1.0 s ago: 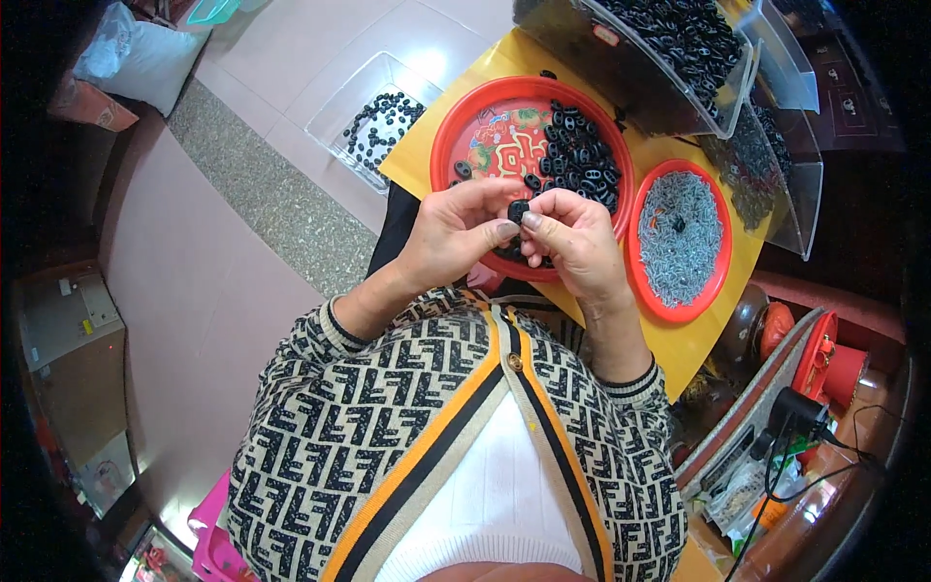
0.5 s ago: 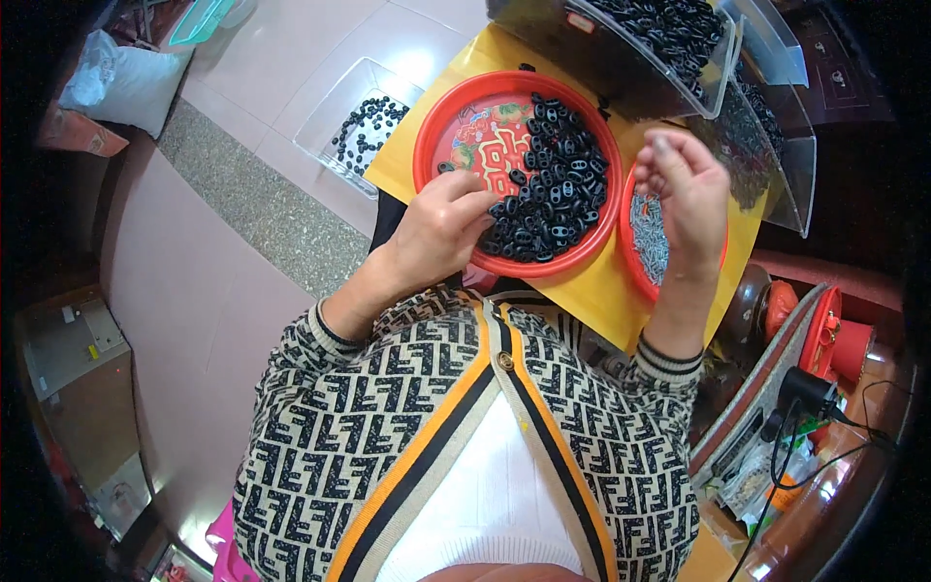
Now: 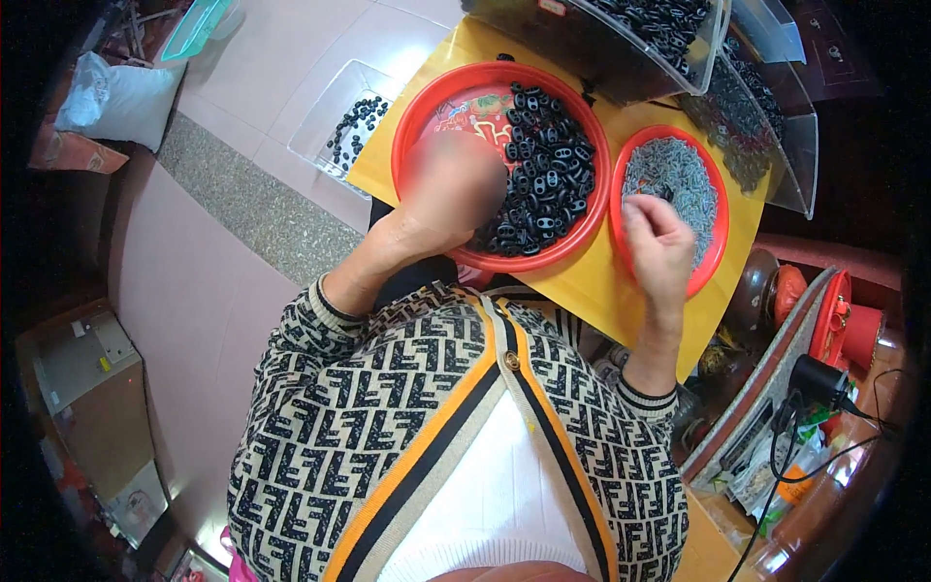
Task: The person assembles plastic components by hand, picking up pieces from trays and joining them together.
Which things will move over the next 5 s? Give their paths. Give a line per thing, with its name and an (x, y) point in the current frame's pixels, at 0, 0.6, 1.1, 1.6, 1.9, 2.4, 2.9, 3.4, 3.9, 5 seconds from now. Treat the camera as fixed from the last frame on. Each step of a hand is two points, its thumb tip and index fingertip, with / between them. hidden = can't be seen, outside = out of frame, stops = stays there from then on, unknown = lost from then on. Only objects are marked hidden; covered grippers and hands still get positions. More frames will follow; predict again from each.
small black plastic insert: hidden hidden (515, 211) (496, 199) (506, 199) (518, 208) (521, 211) (500, 209) (499, 206) (500, 199)
left hand: (480, 204)/(485, 189) (469, 206)/(477, 197) (508, 227)/(512, 222) (484, 206)/(486, 201) (492, 191)/(497, 181) (457, 106)/(465, 89) (455, 118)/(454, 111) (470, 190)/(474, 204) (474, 194)/(470, 182) (487, 202)/(482, 191)
right hand: (628, 211)/(628, 201) (540, 202)/(529, 198) (522, 217)/(524, 211) (526, 214)/(517, 186) (524, 209)/(517, 194) (523, 215)/(524, 204) (523, 210)/(520, 203) (507, 216)/(507, 201) (506, 210)/(504, 197) (500, 205)/(500, 203)

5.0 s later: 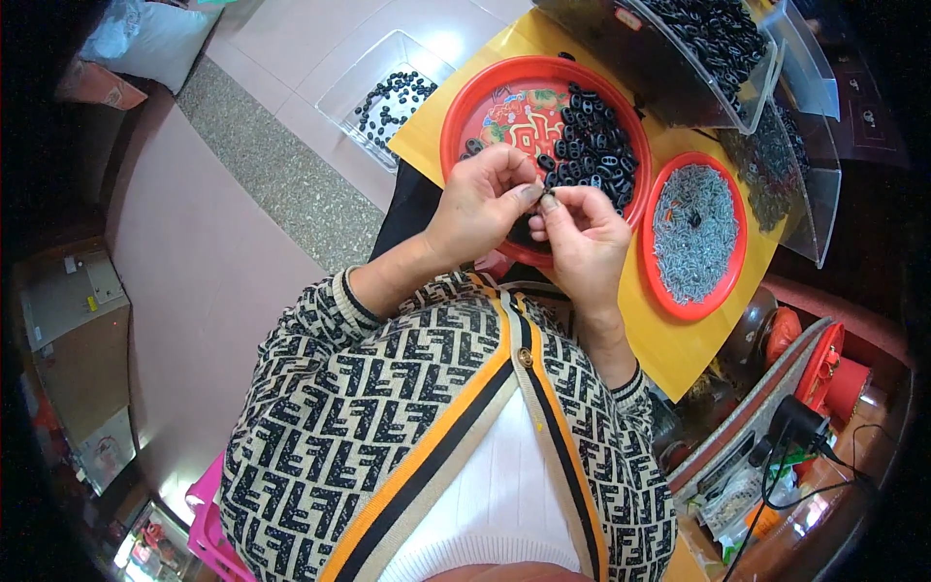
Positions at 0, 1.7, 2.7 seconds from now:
small black plastic insert: (547, 192) (563, 202) (564, 200)
black oval plastic housing: hidden (543, 204) (523, 194)
left hand: (535, 193)/(533, 181) (536, 211)/(547, 192) (518, 201)/(523, 179)
right hand: (546, 198)/(546, 196) (576, 208)/(570, 196) (565, 205)/(561, 203)

